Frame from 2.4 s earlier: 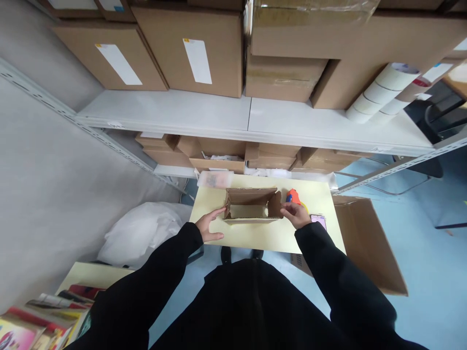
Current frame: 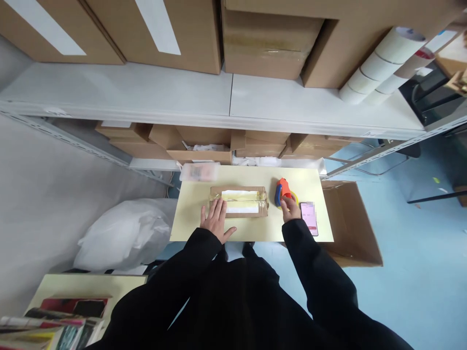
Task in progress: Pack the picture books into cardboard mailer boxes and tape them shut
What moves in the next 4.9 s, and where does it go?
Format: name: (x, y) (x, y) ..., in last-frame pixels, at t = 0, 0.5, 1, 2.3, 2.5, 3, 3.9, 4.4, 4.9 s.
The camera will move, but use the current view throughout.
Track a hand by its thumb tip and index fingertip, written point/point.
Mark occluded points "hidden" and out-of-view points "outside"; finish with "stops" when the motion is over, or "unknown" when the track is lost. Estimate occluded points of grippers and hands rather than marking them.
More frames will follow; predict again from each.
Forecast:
small brown cardboard mailer box: (239, 202) (238, 204) (236, 207) (225, 220) (225, 220) (225, 220) (225, 220) (225, 220) (231, 220)
orange and blue tape dispenser: (285, 193) (284, 191) (284, 187) (234, 204) (232, 205) (232, 207) (240, 204) stops
left hand: (236, 227)/(227, 201) (245, 230)/(227, 203) (250, 232)/(233, 207) (206, 217)/(210, 208) (204, 201)/(206, 208) (201, 198)/(205, 206) (210, 207)/(210, 214) (222, 205)/(220, 212) (220, 208)/(220, 207)
right hand: (279, 203)/(279, 197) (272, 197)/(280, 198) (284, 197)/(287, 196) (236, 202)/(240, 205) (234, 204)/(239, 205) (231, 205)/(238, 206) (238, 204)/(247, 204) stops

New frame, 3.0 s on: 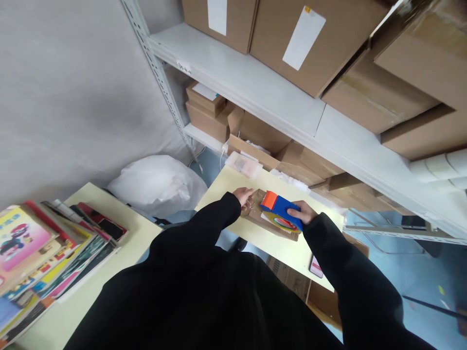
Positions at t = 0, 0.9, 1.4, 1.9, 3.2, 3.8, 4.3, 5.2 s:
small brown cardboard mailer box: (269, 218) (269, 218) (269, 218) (270, 222) (290, 220) (298, 210) (276, 205) (284, 204)
orange and blue tape dispenser: (282, 211) (286, 212) (285, 212) (285, 214) (291, 214) (297, 208) (278, 205) (308, 212)
left hand: (256, 190)/(254, 197) (254, 200)/(251, 206) (259, 204)/(255, 209) (255, 205)/(252, 204) (267, 223)/(271, 222) (268, 221)/(279, 187) (256, 221)/(259, 194) (262, 219)/(264, 192)
right hand: (287, 210)/(286, 213) (290, 212)/(292, 216) (288, 212)/(292, 215) (289, 212)/(293, 216) (287, 212)/(291, 215) (297, 210)/(298, 211) (275, 210)/(280, 210) (308, 215)/(312, 216)

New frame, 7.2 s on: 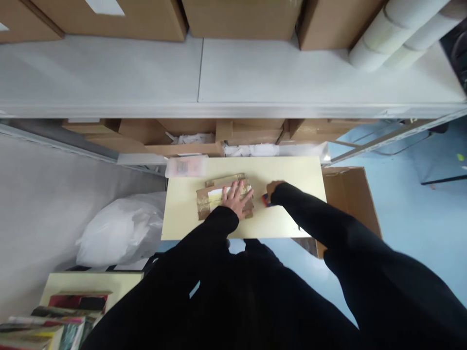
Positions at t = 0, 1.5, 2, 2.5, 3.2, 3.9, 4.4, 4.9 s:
orange and blue tape dispenser: (268, 198) (279, 188) stops
left hand: (252, 210)/(252, 190) (193, 187)/(200, 196) (201, 197)/(199, 194) (204, 197)/(203, 197) (193, 211)/(194, 201) unknown
right hand: (263, 198)/(270, 191) (246, 179)/(247, 183) (254, 203)/(255, 197) (252, 202)/(255, 202) (252, 214)/(255, 204) (259, 212)/(261, 211) (242, 224)/(239, 205) (253, 226)/(256, 193)

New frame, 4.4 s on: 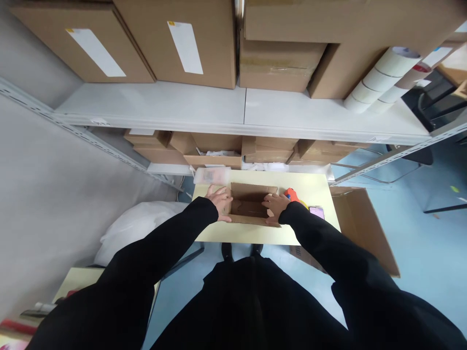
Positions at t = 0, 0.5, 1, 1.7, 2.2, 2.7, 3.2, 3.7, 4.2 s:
small brown cardboard mailer box: (252, 204) (255, 206) (254, 207) (237, 208) (252, 206) (253, 208) stops
left hand: (231, 220)/(234, 202) (232, 230)/(232, 199) (232, 229)/(229, 197) (219, 228)/(217, 194) (230, 224)/(231, 189) (213, 216)/(211, 188) unknown
right hand: (267, 221)/(263, 206) (277, 225)/(278, 197) (276, 222)/(275, 189) (265, 222)/(258, 191) (273, 223)/(271, 190) stops

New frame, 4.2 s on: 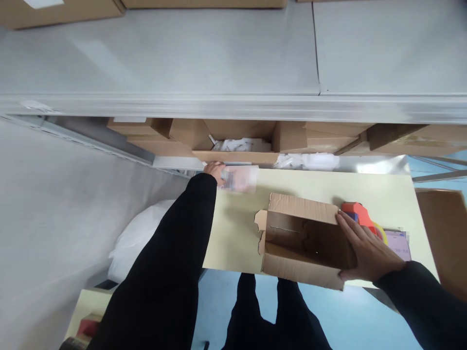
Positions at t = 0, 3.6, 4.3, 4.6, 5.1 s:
small brown cardboard mailer box: (304, 240) (306, 255) (303, 245) stops
pink item in translucent wrapping: (238, 179) (323, 278) stops
left hand: (225, 182)/(226, 166) (264, 280)/(259, 241) (247, 257)/(265, 240) (252, 270)/(266, 244) (258, 259)/(267, 241)

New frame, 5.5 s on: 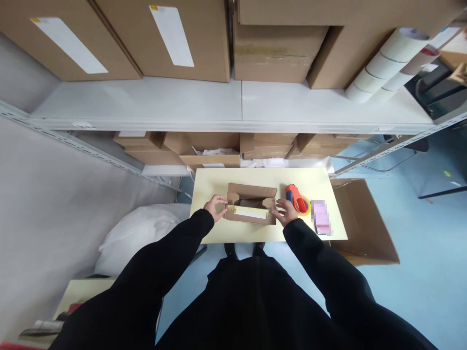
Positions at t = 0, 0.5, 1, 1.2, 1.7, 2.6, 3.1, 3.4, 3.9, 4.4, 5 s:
small brown cardboard mailer box: (251, 204) (251, 205) (251, 208) (252, 207) (252, 206) (251, 206) (250, 212) (246, 214) stops
orange and blue tape dispenser: (296, 199) (296, 199) (296, 199) (296, 199) (296, 199) (291, 187) (249, 205) (246, 205) (246, 206) (241, 205) (240, 206)
left hand: (226, 211)/(224, 200) (227, 209)/(231, 199) (227, 212)/(225, 200) (237, 225)/(239, 207) (245, 222)/(246, 204) (248, 228)/(246, 206) (246, 232)/(245, 210) (225, 204)/(229, 202) (234, 201)/(234, 202) (228, 199)/(228, 202) (229, 204)/(228, 207)
right hand: (272, 213)/(276, 202) (271, 209)/(273, 186) (273, 211)/(268, 204) (273, 213)/(270, 204) (274, 211)/(273, 202) (292, 196)/(293, 196) (259, 203)/(263, 204) (257, 204)/(262, 204) (259, 205)/(263, 205) (255, 206)/(259, 206) (253, 204)/(259, 205)

